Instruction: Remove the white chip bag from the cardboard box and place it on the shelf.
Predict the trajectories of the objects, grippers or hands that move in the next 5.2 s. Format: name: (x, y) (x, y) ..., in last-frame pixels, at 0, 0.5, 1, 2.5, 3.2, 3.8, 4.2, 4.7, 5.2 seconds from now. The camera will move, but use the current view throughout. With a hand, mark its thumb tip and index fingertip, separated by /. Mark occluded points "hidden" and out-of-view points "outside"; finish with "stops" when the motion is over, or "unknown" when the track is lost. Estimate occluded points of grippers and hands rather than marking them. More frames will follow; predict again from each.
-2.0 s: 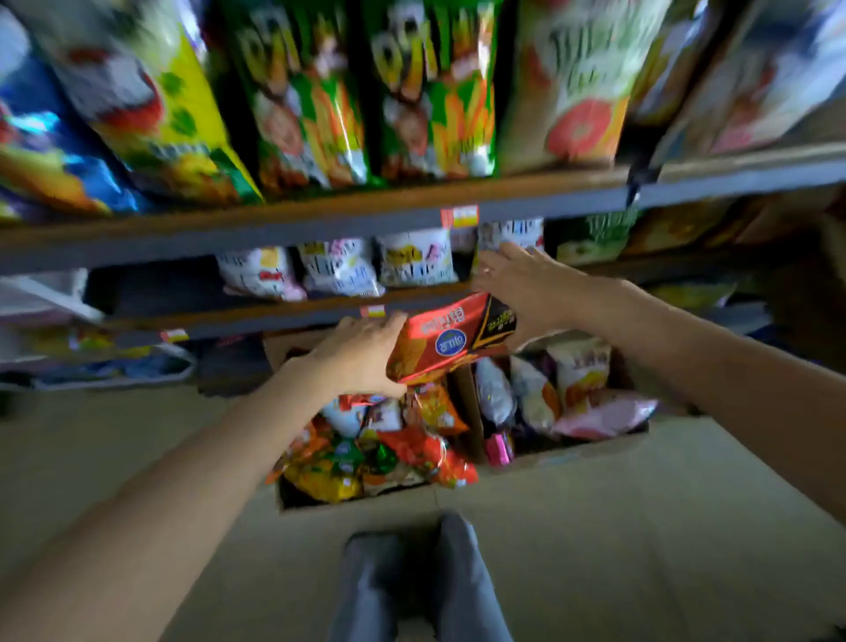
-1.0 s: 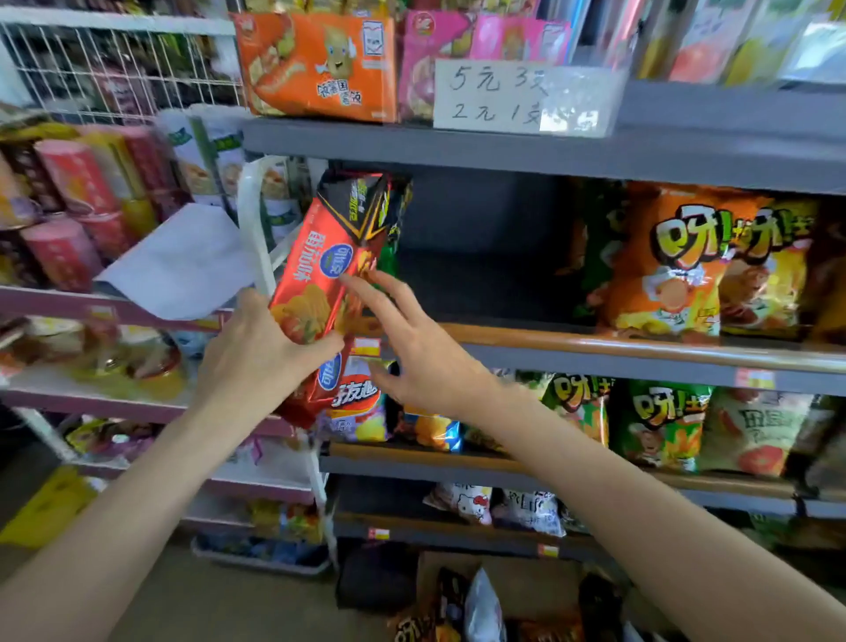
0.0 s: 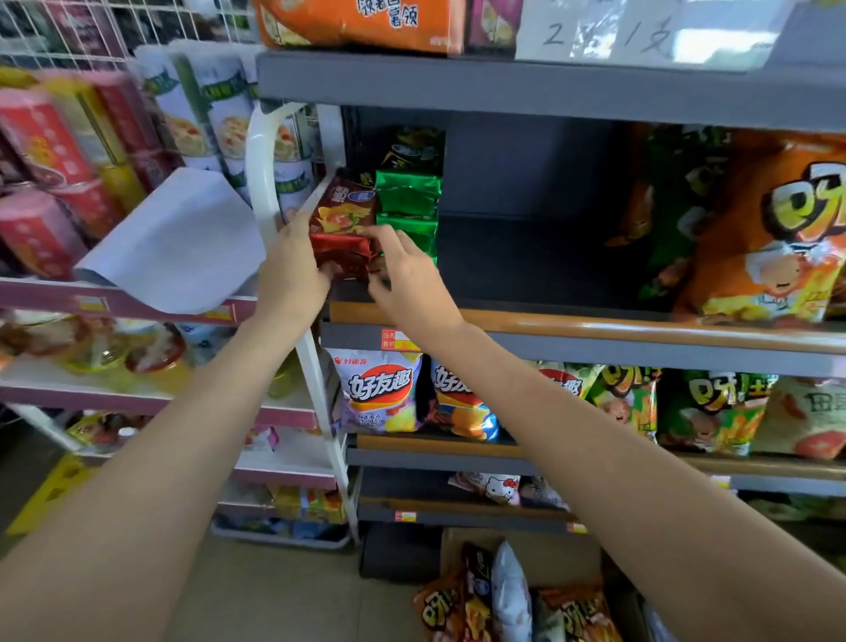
red potato stick bag: outside outside outside (841, 561) outside outside outside outside outside
left hand: (328, 258)/(314, 202) (382, 300)/(376, 252) (657, 565)/(653, 530) outside outside outside outside (842, 326)/outside (810, 302)/outside
right hand: (379, 275)/(368, 234) (482, 307)/(462, 288) (774, 592)/(763, 586) outside outside outside outside outside outside

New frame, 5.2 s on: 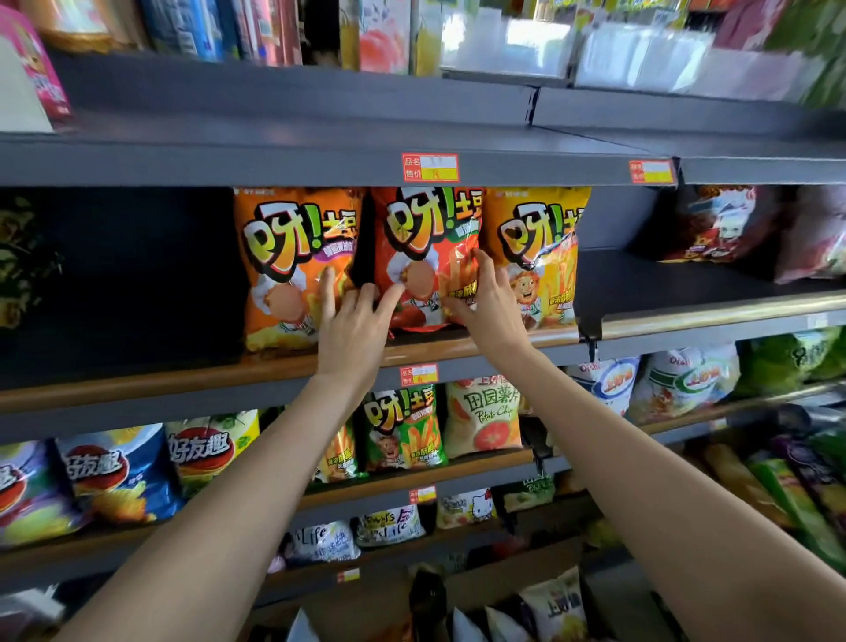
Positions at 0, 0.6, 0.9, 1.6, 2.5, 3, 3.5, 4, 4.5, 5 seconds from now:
long pink chip pack: outside outside outside outside (86, 505) outside outside outside outside outside
left hand: (359, 325)/(385, 286) (439, 422)/(450, 393) (459, 589)/(459, 567) outside outside/(46, 444) outside outside outside (28, 454)/(66, 434) outside
right hand: (447, 294)/(476, 245) (509, 370)/(517, 339) (550, 567)/(551, 545) outside (79, 581)/(160, 485) outside/(12, 392) outside outside (105, 420)/(95, 422) outside

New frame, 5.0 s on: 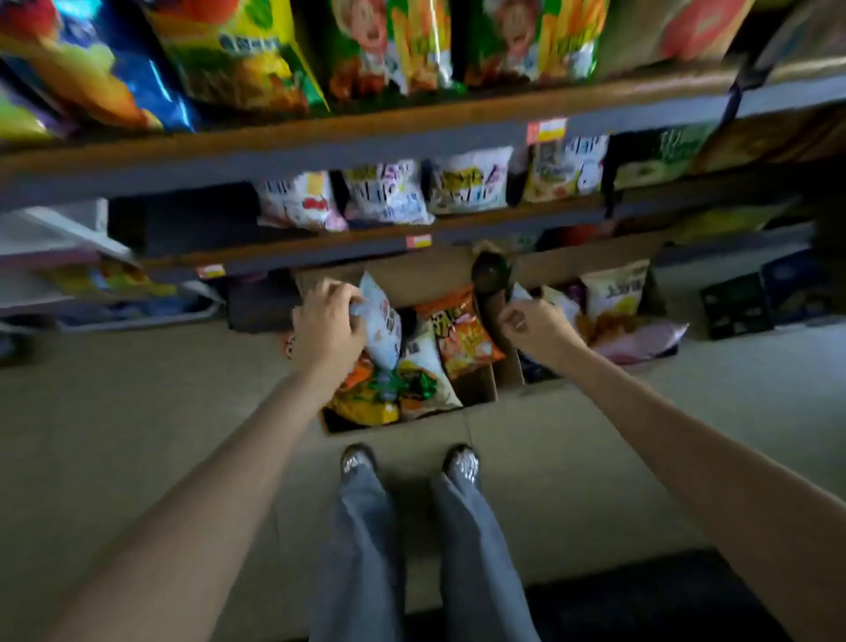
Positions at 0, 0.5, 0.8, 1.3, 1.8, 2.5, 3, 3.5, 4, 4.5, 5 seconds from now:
long green chip pack: (397, 385) (397, 385) (387, 394) (435, 313) hidden hidden hidden hidden hidden hidden hidden
long dark red chip pack: (332, 331) (332, 331) (332, 331) (332, 331) (332, 331) (332, 331) (332, 331) (332, 331) (332, 337) (311, 356) outside
left hand: (352, 314)/(356, 302) (350, 393)/(352, 373) (350, 393)/(353, 372) (395, 344)/(384, 286) unknown
right hand: (505, 325)/(499, 324) (424, 411)/(423, 377) (416, 396)/(414, 373) (479, 266)/(459, 234) unknown

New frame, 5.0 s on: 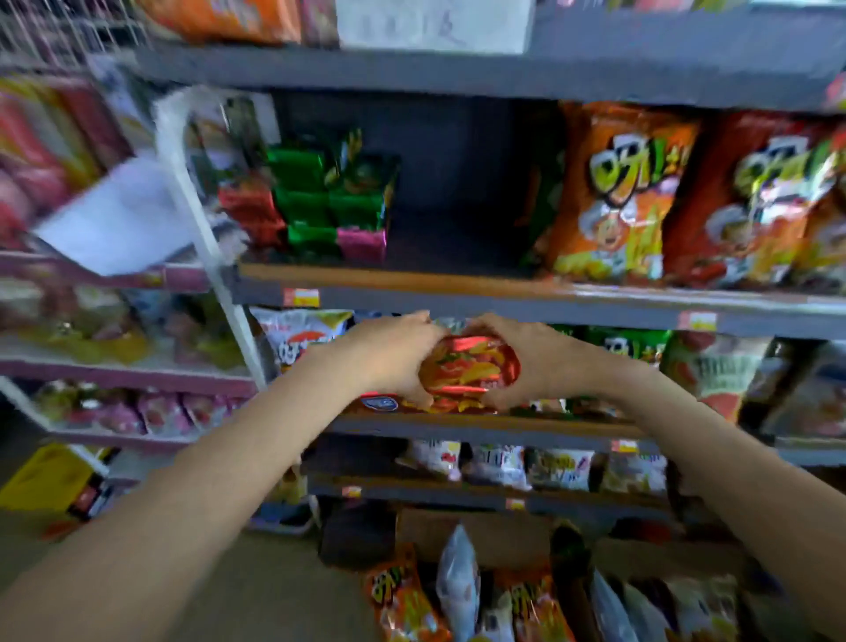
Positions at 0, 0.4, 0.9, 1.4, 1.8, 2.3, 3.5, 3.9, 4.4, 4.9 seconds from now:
long dark red chip pack: (463, 368) (268, 177) (184, 145) (216, 137) (217, 125) hidden hidden hidden hidden hidden
bluish-white chip bag: (457, 580) (457, 580) (457, 580) (457, 580) (457, 580) (457, 580) (559, 519) (759, 539) outside outside
left hand: (434, 406)/(449, 339) (255, 203)/(282, 131) (210, 196)/(203, 154) (230, 203)/(226, 153) (272, 246)/(276, 209) (392, 510)/(402, 487) (583, 471)/(565, 447) (771, 405)/(769, 426) outside outside
right hand: (476, 402)/(458, 331) (289, 240)/(329, 186) (169, 179)/(201, 145) (345, 208)/(355, 179) (371, 236)/(363, 216) (492, 499)/(484, 496) (565, 445)/(580, 456) (803, 393)/(791, 401) outside outside

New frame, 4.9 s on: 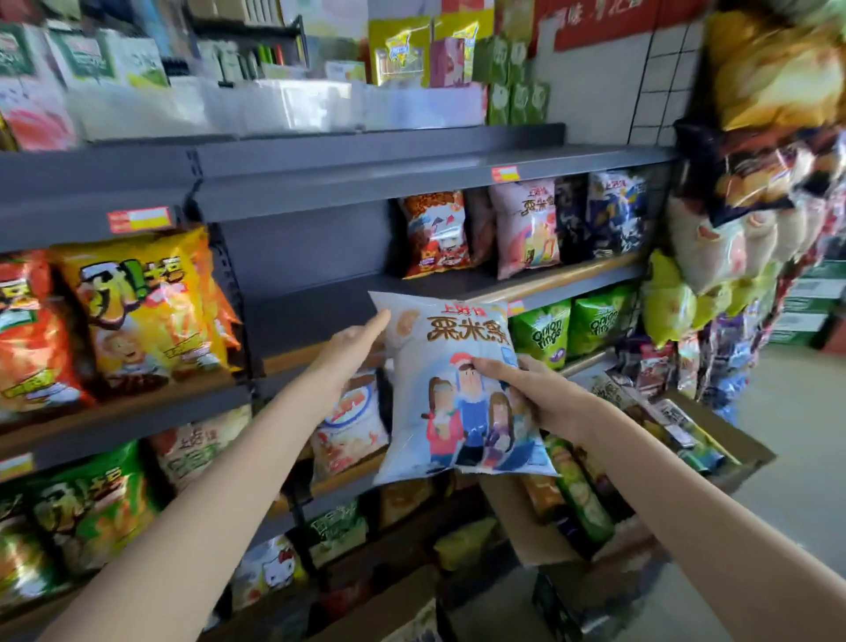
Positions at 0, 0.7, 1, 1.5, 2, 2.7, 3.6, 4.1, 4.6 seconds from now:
bluish-white chip bag: (459, 387) (556, 238) (569, 223) (469, 241) (387, 258) (375, 243) stops
light pink chip bag: outside outside outside outside outside outside outside outside (371, 516)
left hand: (393, 305)/(390, 325) (558, 265)/(524, 243) (568, 245)/(537, 217) (465, 258)/(436, 236) (380, 268)/(357, 250) (360, 278)/(355, 259) outside outside (328, 518)/(329, 481)
right hand: (465, 367)/(468, 370) (571, 217)/(578, 237) (582, 200)/(585, 215) (491, 236)/(487, 221) (406, 254)/(413, 244) (428, 260)/(421, 253) outside/(417, 641) outside (403, 427)/(399, 428)

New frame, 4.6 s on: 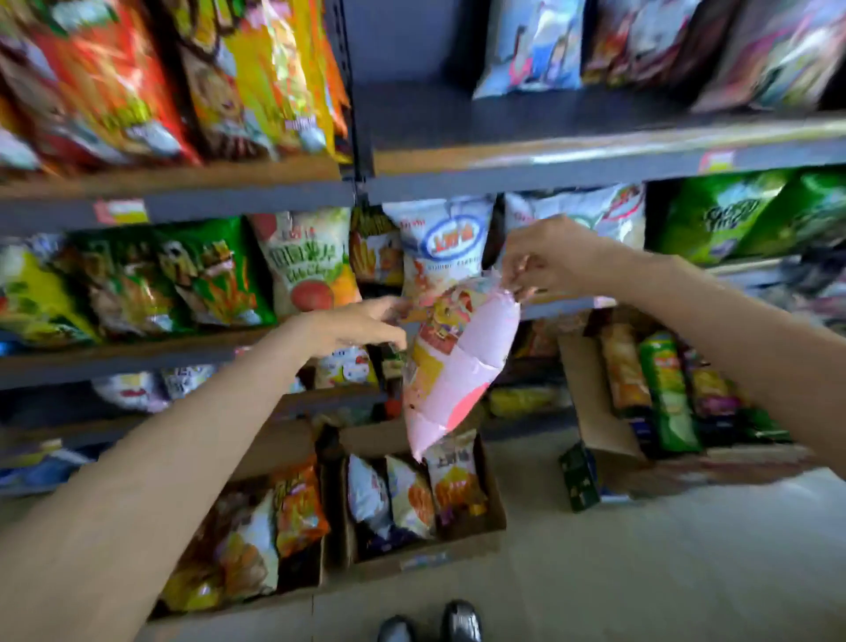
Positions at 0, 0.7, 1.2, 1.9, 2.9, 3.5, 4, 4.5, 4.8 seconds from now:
light pink chip bag: (456, 360) (553, 143) (508, 173) (608, 69) outside outside outside outside outside
left hand: (415, 351)/(418, 312) (552, 148)/(472, 50) outside outside outside outside outside (828, 87)/(819, 8) (798, 129)/(833, 72)
right hand: (524, 279)/(518, 278) outside outside (612, 77)/(630, 77) outside outside outside outside outside

